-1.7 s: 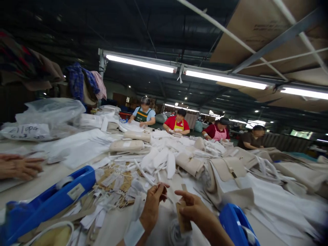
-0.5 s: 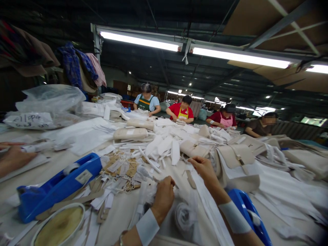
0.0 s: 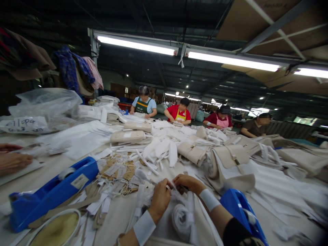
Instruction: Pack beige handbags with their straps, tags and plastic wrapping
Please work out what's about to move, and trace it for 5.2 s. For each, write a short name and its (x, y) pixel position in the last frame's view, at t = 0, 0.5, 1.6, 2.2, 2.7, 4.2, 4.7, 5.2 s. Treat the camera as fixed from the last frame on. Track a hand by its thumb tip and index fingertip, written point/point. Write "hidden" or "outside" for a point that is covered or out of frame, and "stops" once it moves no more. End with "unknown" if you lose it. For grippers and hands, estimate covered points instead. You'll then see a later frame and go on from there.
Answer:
left hand: (167, 193)/(172, 190) (169, 186)/(170, 185) (165, 174)/(161, 167) (174, 183)/(174, 185) (170, 188)/(177, 183) (163, 184)/(170, 180) (162, 177)/(163, 176) (168, 191)/(171, 192)
right hand: (169, 183)/(174, 189) (176, 179)/(176, 180) (170, 184)/(175, 184) (175, 190)/(174, 184) (190, 193)/(187, 193) unknown

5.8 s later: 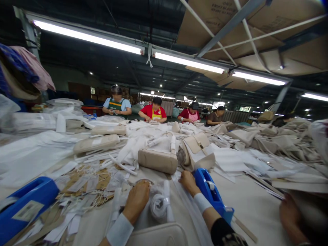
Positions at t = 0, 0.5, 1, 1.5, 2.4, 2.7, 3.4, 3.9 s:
white translucent wrapping strip: (189, 204) (190, 206) (188, 198) (188, 194) (177, 216) (171, 213) (156, 197) (169, 211)
left hand: (146, 187)/(149, 188) (147, 186)/(149, 188) (146, 187)/(149, 188) (147, 184)/(151, 183) (150, 183)/(157, 182) (149, 182)/(155, 181) (147, 177)/(146, 175) (146, 181)/(152, 175)
right hand: (179, 179)/(181, 177) (179, 180)/(181, 177) (181, 170)/(183, 169) (186, 177)/(187, 175) unknown

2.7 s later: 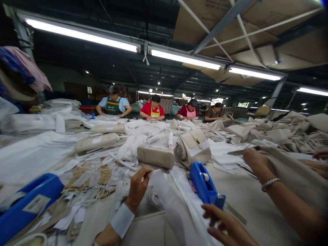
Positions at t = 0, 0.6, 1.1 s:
white translucent wrapping strip: (168, 201) (154, 188) (165, 198)
left hand: (147, 175)/(153, 174) (146, 170)/(145, 169) (145, 174)/(150, 168)

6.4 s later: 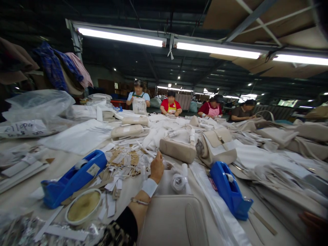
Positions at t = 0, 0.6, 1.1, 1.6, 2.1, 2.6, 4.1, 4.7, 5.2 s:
white translucent wrapping strip: hidden hidden hidden (166, 160) (163, 190) (166, 189) (169, 198) (168, 229) (168, 239)
left hand: (161, 161)/(163, 158) (163, 161)/(165, 159) (164, 160)/(164, 160) (160, 154)/(161, 154) (163, 153)/(165, 156) (155, 191)/(160, 191) (161, 229)/(175, 230) outside/(177, 238) outside/(176, 240)

